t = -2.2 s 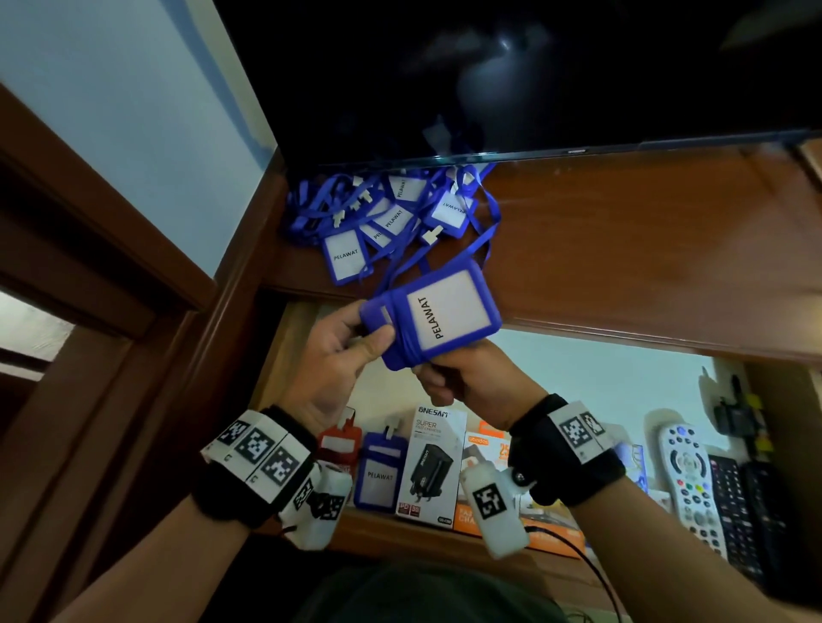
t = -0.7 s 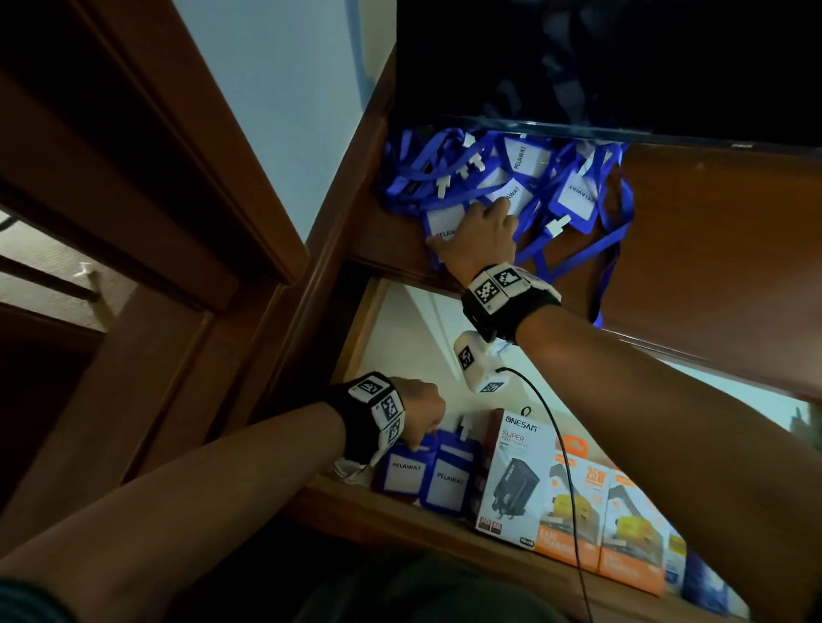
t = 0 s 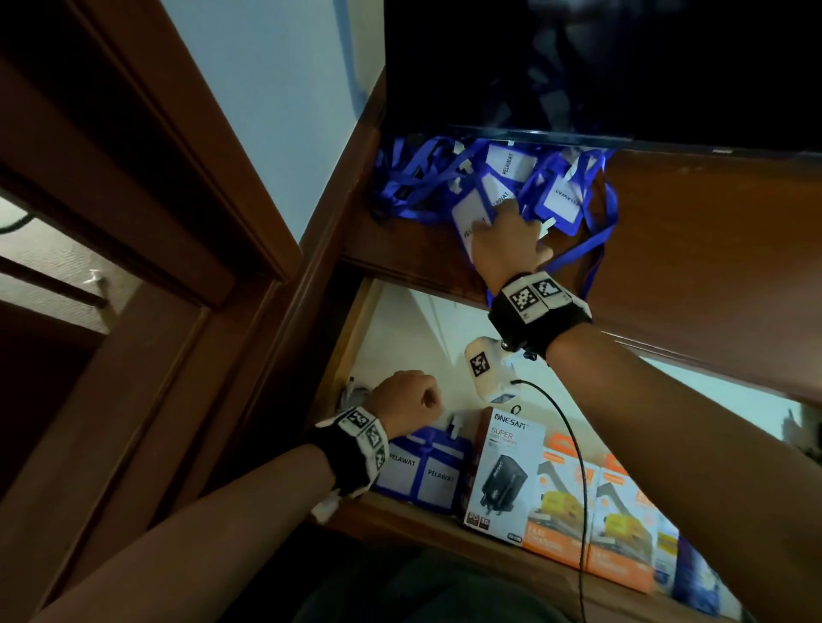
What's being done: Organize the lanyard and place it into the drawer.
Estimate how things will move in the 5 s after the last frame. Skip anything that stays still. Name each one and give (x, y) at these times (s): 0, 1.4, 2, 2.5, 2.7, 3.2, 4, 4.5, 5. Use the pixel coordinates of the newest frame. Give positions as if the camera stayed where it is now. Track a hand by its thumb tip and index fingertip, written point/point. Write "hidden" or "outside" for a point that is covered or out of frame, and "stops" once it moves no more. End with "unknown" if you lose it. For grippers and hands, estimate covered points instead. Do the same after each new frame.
blue lanyard with PELAWAT badge: (473, 218) (550, 267) (656, 175) outside outside outside (667, 413) (653, 447) (655, 405)
left hand: (441, 404)/(437, 403) (460, 240)/(455, 231) (476, 194)/(466, 187) (555, 67)/(545, 79) outside (727, 219)/(728, 222) (674, 378)/(705, 354) (675, 421)/(713, 365) (643, 368)/(665, 309)
right hand: (487, 221)/(495, 217) (571, 269)/(576, 262) (728, 160)/(725, 164) outside outside outside (768, 416)/(768, 437) outside/(688, 406) (794, 467)/(680, 420)

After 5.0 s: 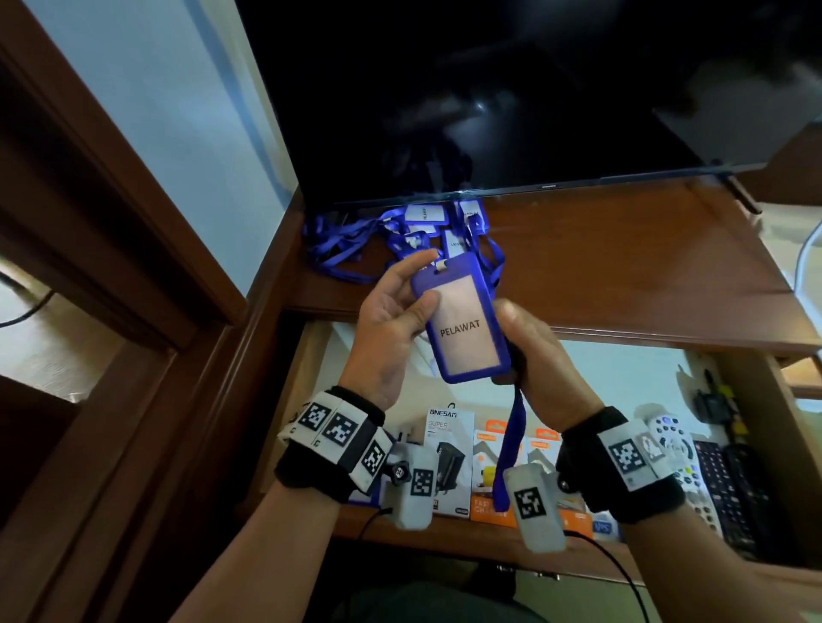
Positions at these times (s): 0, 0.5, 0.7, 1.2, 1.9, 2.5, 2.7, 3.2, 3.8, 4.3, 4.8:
blue lanyard with PELAWAT badge: (461, 320) (471, 351) (464, 376) (472, 341) (483, 332) (470, 350) (470, 343) (449, 271) (487, 394) (490, 309) (469, 331)
left hand: (440, 295)/(437, 256) (449, 333)/(450, 284) (441, 371)/(459, 334) (453, 330)/(463, 311) (451, 324)/(451, 317) (440, 356)/(440, 352) (439, 340)/(436, 342) (423, 285)/(413, 297) (446, 383)/(442, 383) (452, 316)/(456, 321) (446, 333)/(426, 331)
right hand: (489, 307)/(473, 323) (474, 356)/(473, 358) (470, 380)/(471, 384) (483, 332)/(493, 350) (497, 319)/(489, 325) (483, 331)/(475, 334) (485, 329)/(483, 348) (477, 355)/(485, 378) (499, 325)/(511, 345) (469, 348)/(484, 368) (469, 350)/(483, 375)

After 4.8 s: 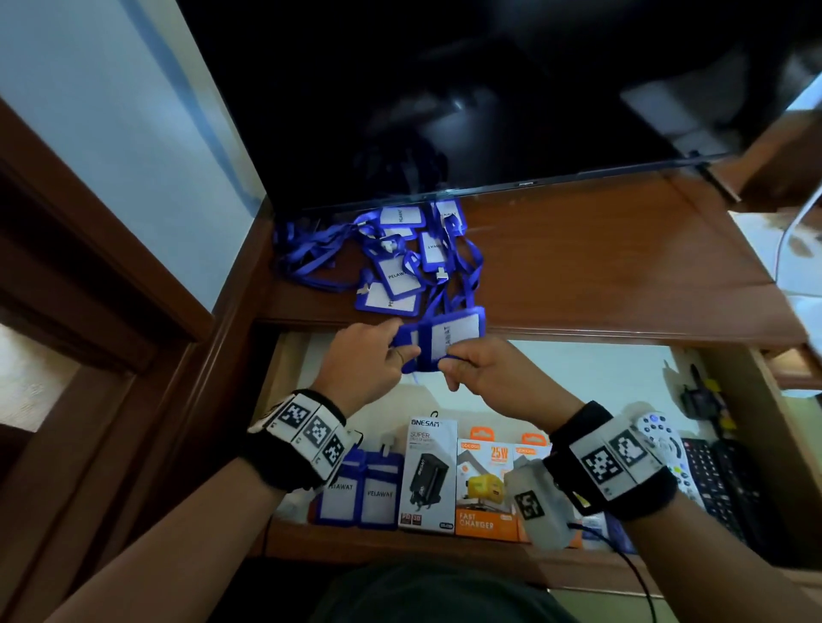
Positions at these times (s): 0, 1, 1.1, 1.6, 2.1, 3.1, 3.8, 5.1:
blue lanyard with PELAWAT badge: (441, 340) (478, 371) (484, 353) (456, 348) (349, 466) (375, 492) stops
blue lanyard with PELAWAT badge: (398, 275) (398, 275) (398, 275) (398, 275) (398, 275) (398, 275) (403, 290) (427, 310)
left hand: (418, 343)/(398, 342) (437, 368)/(444, 362) (441, 357)/(452, 345) (419, 362)/(428, 354) (337, 435)/(333, 433) (374, 458)/(383, 436) (382, 451)/(390, 427) (366, 312)/(363, 297)
right hand: (441, 361)/(454, 388) (472, 355)/(464, 355) (458, 355)/(444, 353) (485, 375)/(482, 393) (439, 335)/(437, 351) (395, 320)/(394, 280) (408, 330)/(403, 303) (443, 307)/(438, 304)

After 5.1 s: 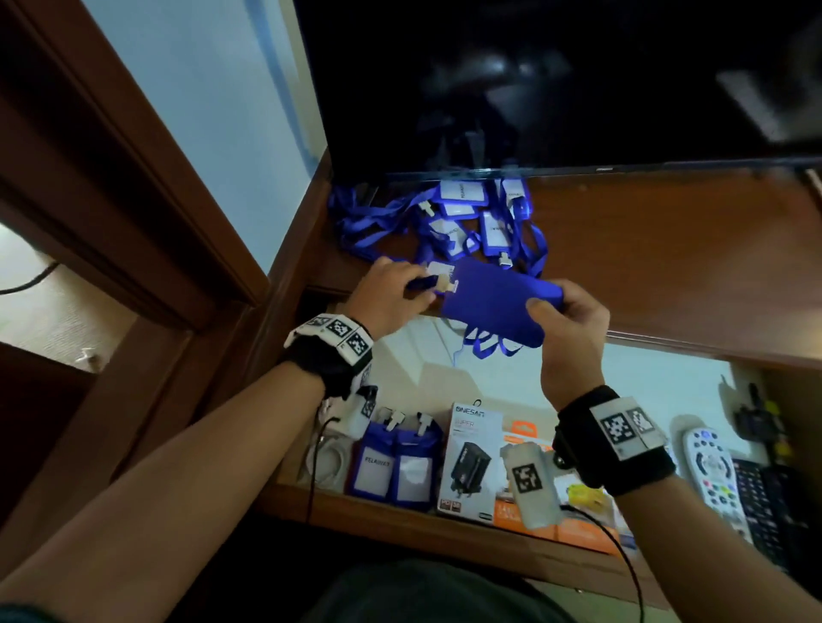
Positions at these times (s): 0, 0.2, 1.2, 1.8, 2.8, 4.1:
blue lanyard with PELAWAT badge: (498, 301) (577, 288) (553, 331) (526, 369) (470, 368) (493, 381)
left hand: (430, 294)/(428, 278) (402, 282)/(398, 282) (560, 293)/(550, 342) (559, 362)/(579, 326) (449, 357)/(486, 299) (469, 379)/(457, 375)
right hand: (531, 304)/(528, 301) (616, 298)/(619, 292) (589, 354)/(580, 332) (575, 358)/(567, 289) (482, 366)/(489, 387) (503, 363)/(514, 390)

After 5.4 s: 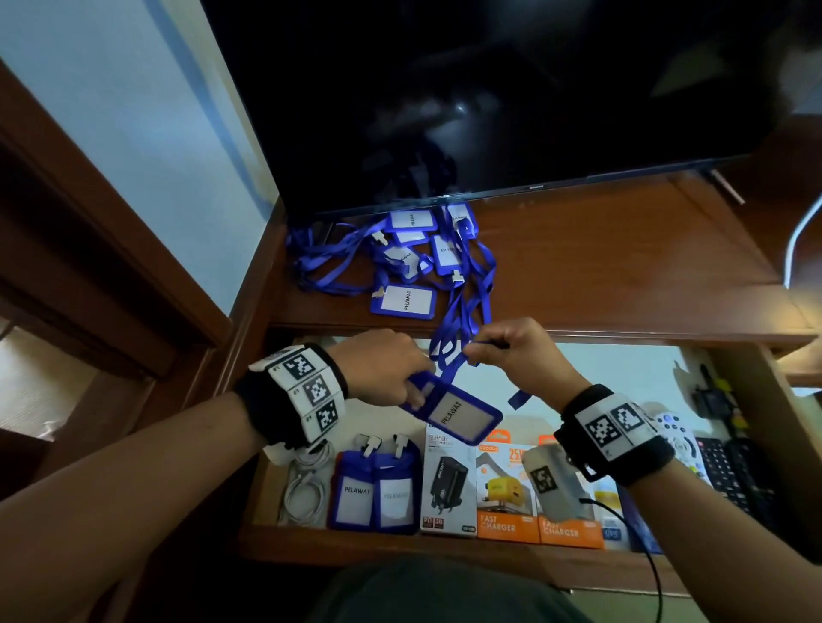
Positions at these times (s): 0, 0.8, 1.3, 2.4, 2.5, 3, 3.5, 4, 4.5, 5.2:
blue lanyard with PELAWAT badge: (452, 410) (449, 337) (438, 393) (415, 368) (409, 361) (381, 368) (330, 465) (358, 493) (364, 482) (359, 487)
left hand: (426, 396)/(419, 380) (420, 346)/(411, 357) (421, 379)/(406, 376) (381, 353)/(391, 352) (375, 345)/(387, 340) (349, 369)/(363, 360) (333, 437)/(309, 444) (361, 460)/(338, 458) (351, 447)/(340, 449) (370, 455)/(367, 443)
right hand: (465, 347)/(472, 362) (446, 376)/(453, 404) (434, 376)/(459, 397) (413, 351)/(396, 354) (407, 343)/(393, 352) (367, 377)/(360, 392) (390, 442)/(382, 444) (391, 460)/(395, 472) (389, 463)/(386, 468) (397, 457)/(397, 467)

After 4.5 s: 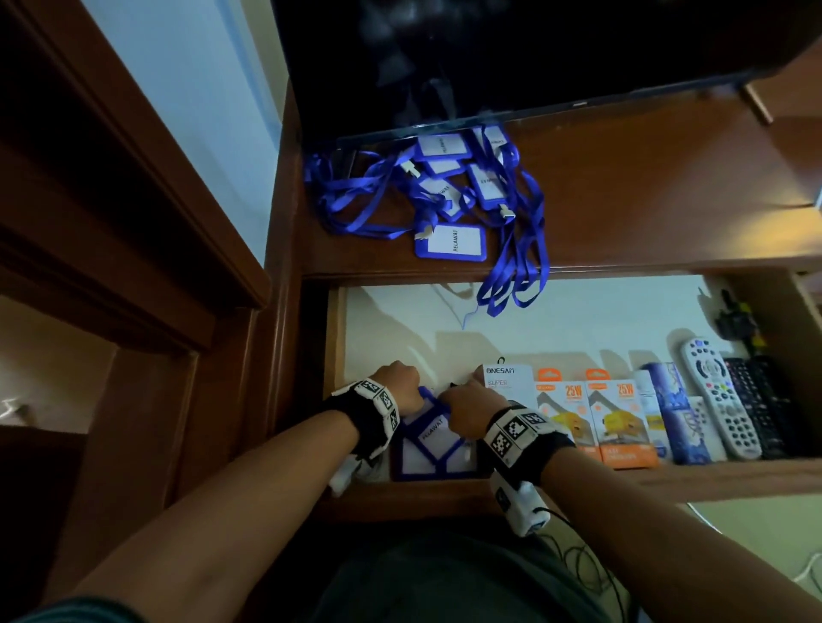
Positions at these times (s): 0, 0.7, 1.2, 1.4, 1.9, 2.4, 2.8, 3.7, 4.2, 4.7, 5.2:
blue lanyard with PELAWAT badge: (435, 433) (420, 439) (420, 442) (409, 444) stops
blue lanyard with PELAWAT badge: (451, 241) (451, 241) (451, 241) (451, 241) (451, 241) (451, 241) (451, 241) (454, 253) (474, 225) (508, 309) (550, 311)
left hand: (411, 400)/(404, 404) (427, 405)/(419, 393) (423, 406)/(420, 396) (418, 413)/(416, 401) (416, 417)/(418, 397) (409, 413)/(406, 396) (428, 398)/(425, 367) (411, 212)/(417, 213) (375, 191)/(372, 171) (504, 269)/(469, 315) (552, 273)/(531, 278)
right hand: (456, 412)/(448, 417) (462, 405)/(461, 414) (463, 406)/(460, 412) (461, 404)/(459, 404) (456, 407)/(458, 413) (456, 414)/(455, 415) (459, 379)/(451, 369) (474, 296)/(475, 266) (491, 245)/(485, 238) (511, 322)/(492, 284) (574, 316)/(583, 272)

